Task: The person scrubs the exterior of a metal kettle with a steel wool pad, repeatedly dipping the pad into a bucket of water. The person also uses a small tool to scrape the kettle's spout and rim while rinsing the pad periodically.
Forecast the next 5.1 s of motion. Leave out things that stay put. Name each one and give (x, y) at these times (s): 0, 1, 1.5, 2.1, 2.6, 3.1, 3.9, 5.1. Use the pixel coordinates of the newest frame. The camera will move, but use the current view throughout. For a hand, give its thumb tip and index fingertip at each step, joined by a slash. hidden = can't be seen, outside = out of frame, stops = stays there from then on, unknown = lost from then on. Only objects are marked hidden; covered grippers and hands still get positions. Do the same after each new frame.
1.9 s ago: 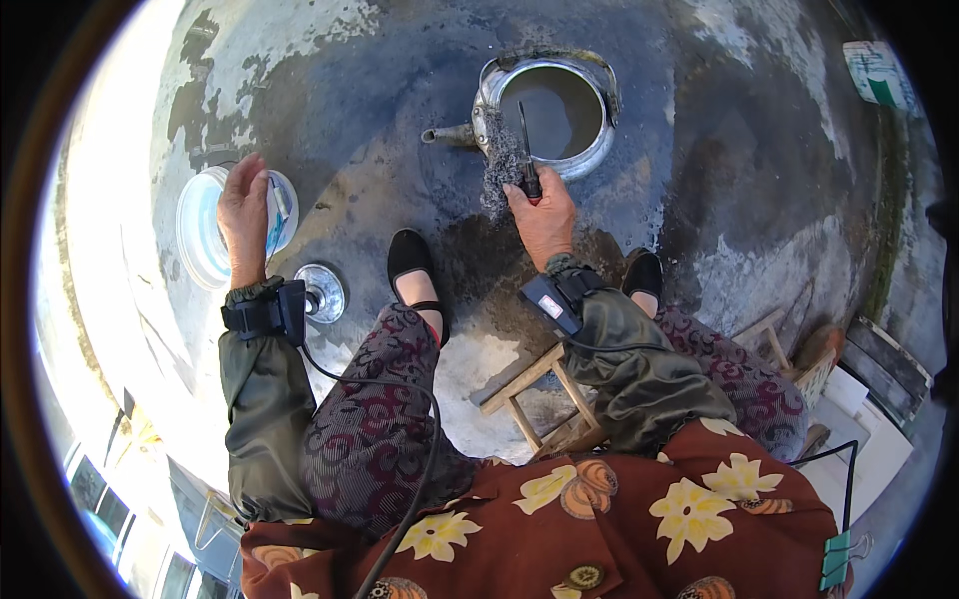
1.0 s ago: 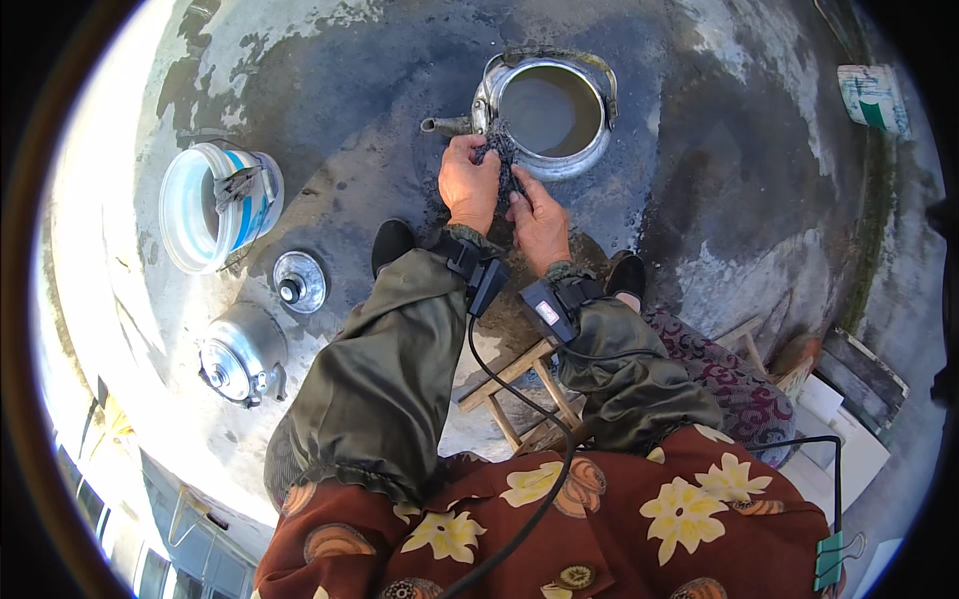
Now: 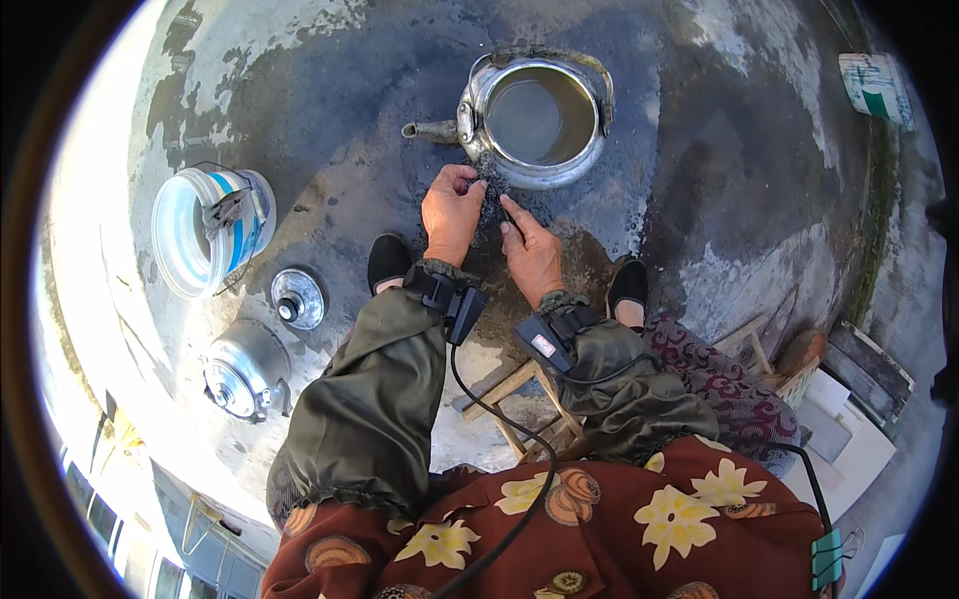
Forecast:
steel wool pad: (489, 186) (493, 169) (500, 170) (492, 169) (486, 164) (485, 167) (486, 166) (478, 182)
red-handled screwdriver: (503, 210) (511, 183) (510, 185) (503, 181) (498, 181) (500, 185) (502, 179) (487, 189)
left hand: (481, 181)/(471, 175) (486, 163)/(480, 151) (493, 168)/(491, 152) (482, 162)/(478, 154) (472, 154)/(471, 146) (475, 153)/(458, 146) (476, 151)/(463, 148) (467, 157)/(458, 154)
right hand: (505, 219)/(503, 191) (516, 199)/(513, 168) (516, 202)/(515, 176) (508, 196)/(502, 168) (503, 204)/(500, 177) (503, 199)/(498, 176) (509, 204)/(504, 182) (493, 200)/(489, 173)

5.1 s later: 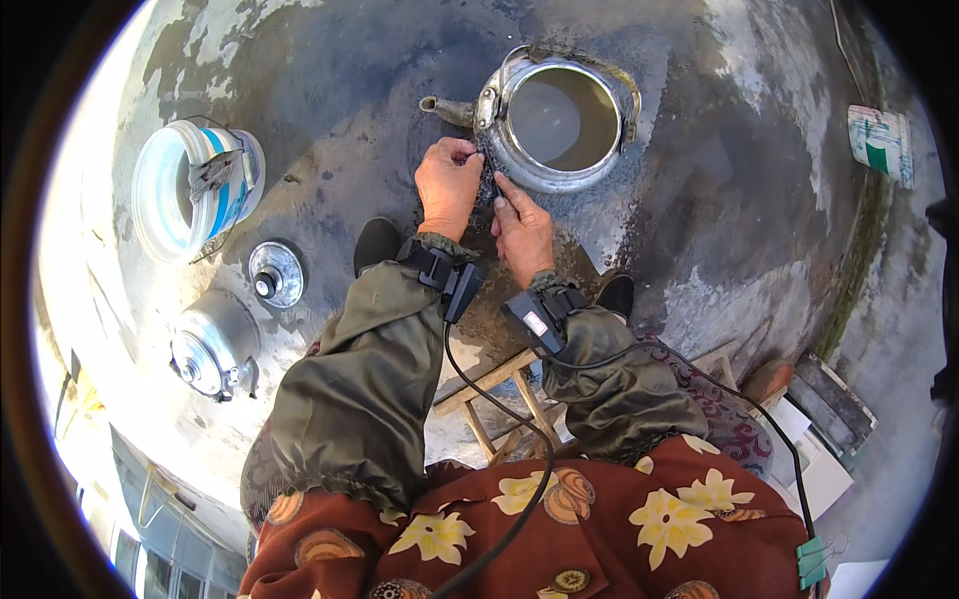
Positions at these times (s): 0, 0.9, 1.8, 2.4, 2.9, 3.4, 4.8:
steel wool pad: (485, 177) (504, 160) (505, 163) (502, 162) (495, 158) (497, 154) (503, 151)
red-handled screwdriver: (496, 186) (516, 166) (514, 158) stops
left hand: (479, 150)/(470, 145) (494, 137)/(487, 133) (491, 131)/(487, 127) (488, 130)/(483, 127) (486, 125)/(477, 124) (487, 134)/(476, 125) (500, 137)/(494, 129)
right hand: (501, 198)/(500, 170) (525, 193)/(522, 162) (529, 192)/(518, 160) (522, 188)/(516, 160) (523, 183)/(515, 158) (521, 182)/(518, 155) (526, 191)/(524, 160)

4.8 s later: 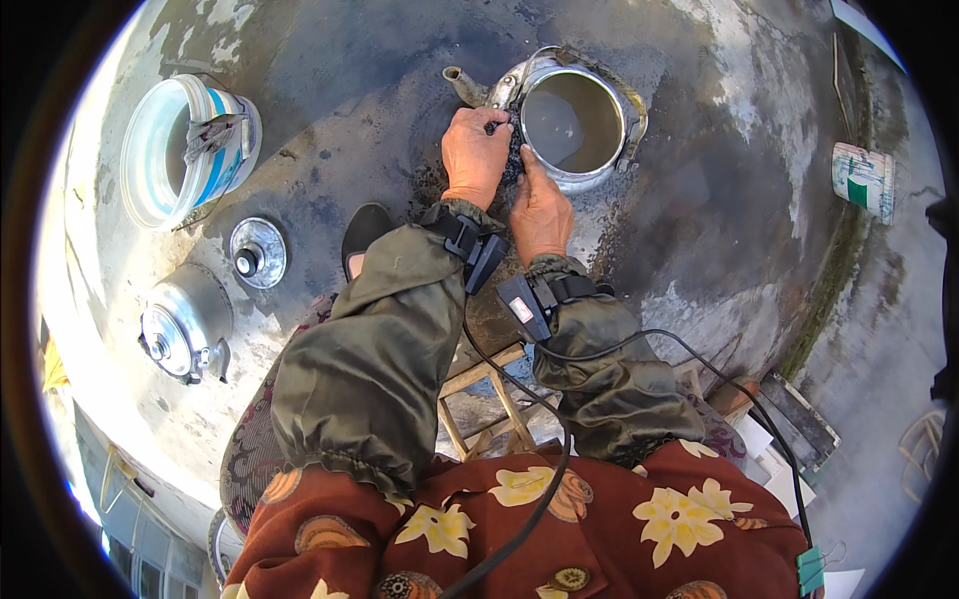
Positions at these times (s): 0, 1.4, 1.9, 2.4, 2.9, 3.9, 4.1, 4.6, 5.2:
steel wool pad: (509, 151) (499, 138) (502, 169) (500, 151) (503, 135) (482, 142) (482, 150) (487, 128) (484, 121)
red-handled screwdriver: (523, 154) (518, 150) (516, 183) (519, 167) (521, 144) (502, 147) (507, 160) (506, 135) (505, 122)
left hand: (508, 137)/(503, 129) (500, 140)/(487, 119) (498, 153)/(506, 140) (497, 144)/(489, 124) (496, 135)/(486, 119) (488, 128)/(474, 117) (487, 129)/(472, 120) (486, 118)/(482, 107) (485, 119)/(479, 108)
right hand: (527, 192)/(530, 162) (519, 177)/(524, 148) (520, 205)/(526, 175) (519, 185)/(521, 157) (519, 164)/(521, 138) (498, 168)/(502, 141) (502, 179)/(505, 154) (500, 155)/(507, 131) (500, 143)/(508, 121)

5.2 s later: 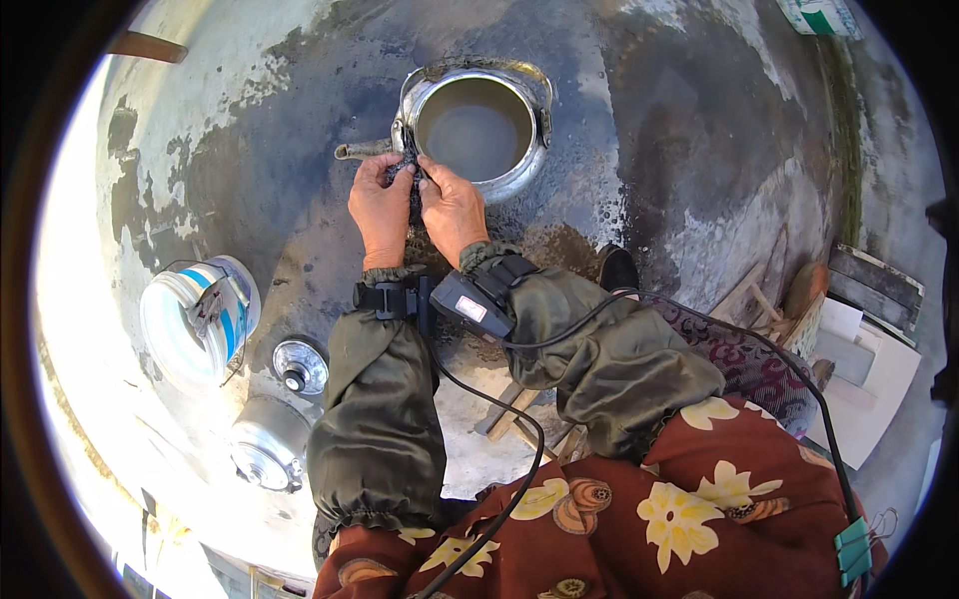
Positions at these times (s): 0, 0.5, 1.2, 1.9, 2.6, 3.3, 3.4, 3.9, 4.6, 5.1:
steel wool pad: (408, 174) (429, 197) (428, 176) (451, 203) (436, 186) (430, 176) (426, 166) (425, 162) (424, 167) (423, 172)
red-handled screwdriver: (420, 168) (451, 211) (443, 178) (463, 209) (461, 196) (457, 193) (457, 183) (459, 196) (445, 178) (446, 176)
left hand: (406, 172)/(397, 165) (422, 185)/(412, 177) (424, 171)/(418, 159) (440, 187)/(438, 174) (430, 173)/(418, 162) (429, 175)/(416, 163) (424, 165)/(408, 153) (423, 156)/(407, 150) (424, 174)/(412, 155) (421, 172)/(417, 156)
right hand: (425, 189)/(423, 164) (450, 225)/(445, 197) (450, 203)/(445, 174) (466, 229)/(465, 199) (459, 206)/(453, 178) (465, 213)/(456, 184) (460, 203)/(452, 174) (461, 211)/(456, 179) (452, 204)/(445, 175) (450, 194)/(444, 165)

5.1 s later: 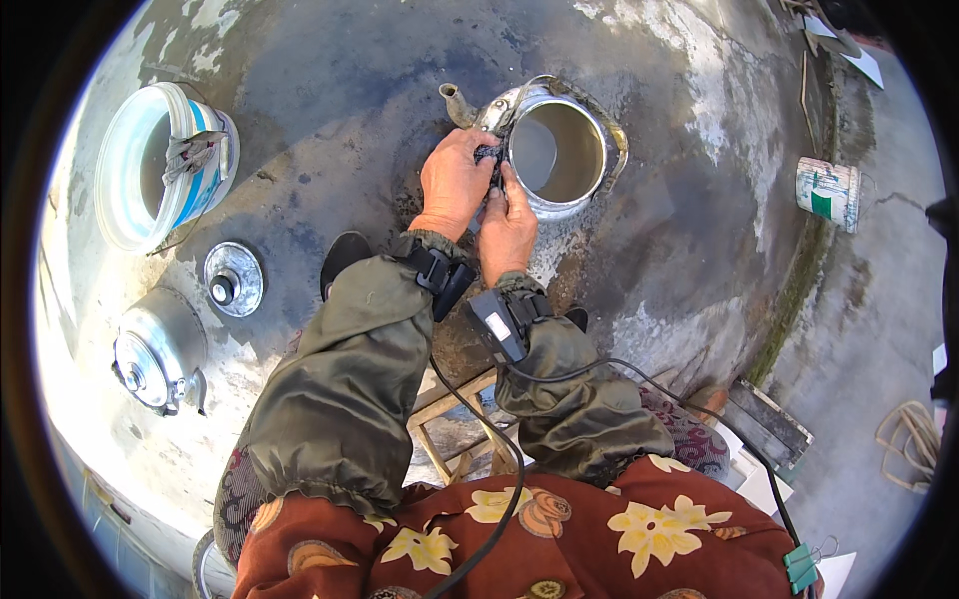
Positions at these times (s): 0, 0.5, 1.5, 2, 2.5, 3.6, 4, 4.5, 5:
steel wool pad: (490, 159) (483, 181) (476, 157) (483, 166) (487, 158) (356, 250) (230, 273) (240, 284) (230, 168)
red-handled screwdriver: (501, 174) (494, 196) (504, 180) (505, 181) (506, 173) (710, 362) (695, 398) (704, 416) (694, 410)
left hand: (488, 157)/(494, 142) (483, 174)/(489, 161) (470, 157)/(474, 141) (481, 160)/(483, 145) (483, 157)/(486, 141) (367, 215)/(354, 148) (168, 281)/(215, 237) (237, 309)/(218, 248) (162, 175)/(193, 150)
right hand: (495, 191)/(504, 164) (495, 211)/(503, 182) (507, 206)/(507, 176) (509, 205)/(506, 178) (511, 197)/(511, 170) (711, 375)/(709, 338) (719, 396)/(713, 369) (729, 413)/(721, 389) (710, 410)/(699, 386)

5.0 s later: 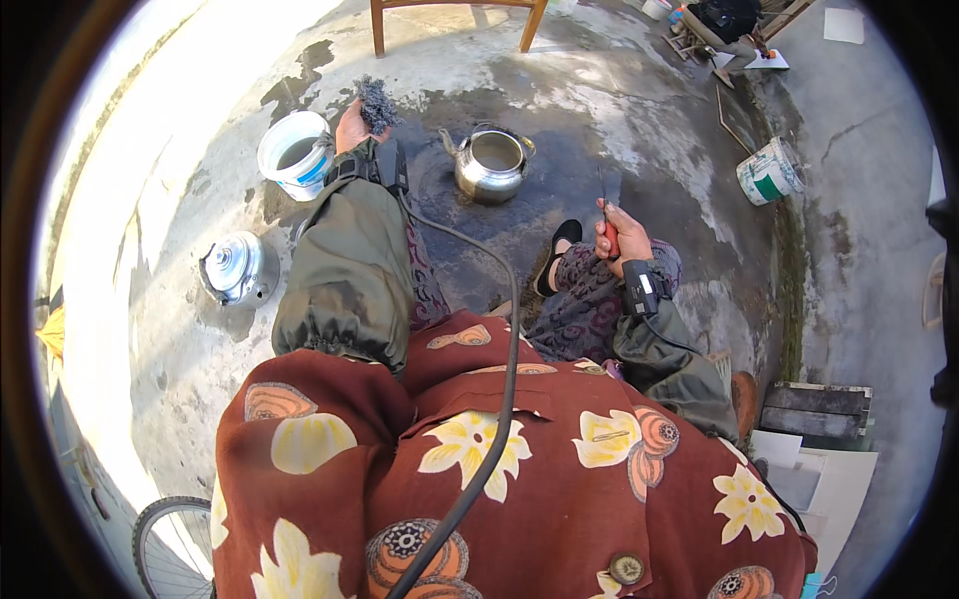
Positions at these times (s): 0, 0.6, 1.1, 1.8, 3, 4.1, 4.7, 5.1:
steel wool pad: (376, 105) (384, 116) (401, 122) (406, 126) (412, 120) (469, 182) (465, 160) (470, 162)
red-handled screwdriver: (608, 225) (547, 218) (519, 218) (521, 222) (529, 226) (489, 192) (538, 142) (544, 122)
left hand: (358, 97)/(369, 96) (388, 118)/(390, 103) (404, 140)/(411, 111) (408, 133)/(412, 108) (394, 102)/(409, 97) (467, 179)/(461, 171) (469, 161)/(466, 159) (469, 167)/(472, 164)
right hand: (610, 208)/(598, 204) (545, 215)/(540, 213) (517, 220)/(511, 223) (517, 228)/(517, 223) (528, 231)/(526, 229) (492, 201)/(491, 190) (539, 149)/(540, 140) (546, 128)/(548, 117)

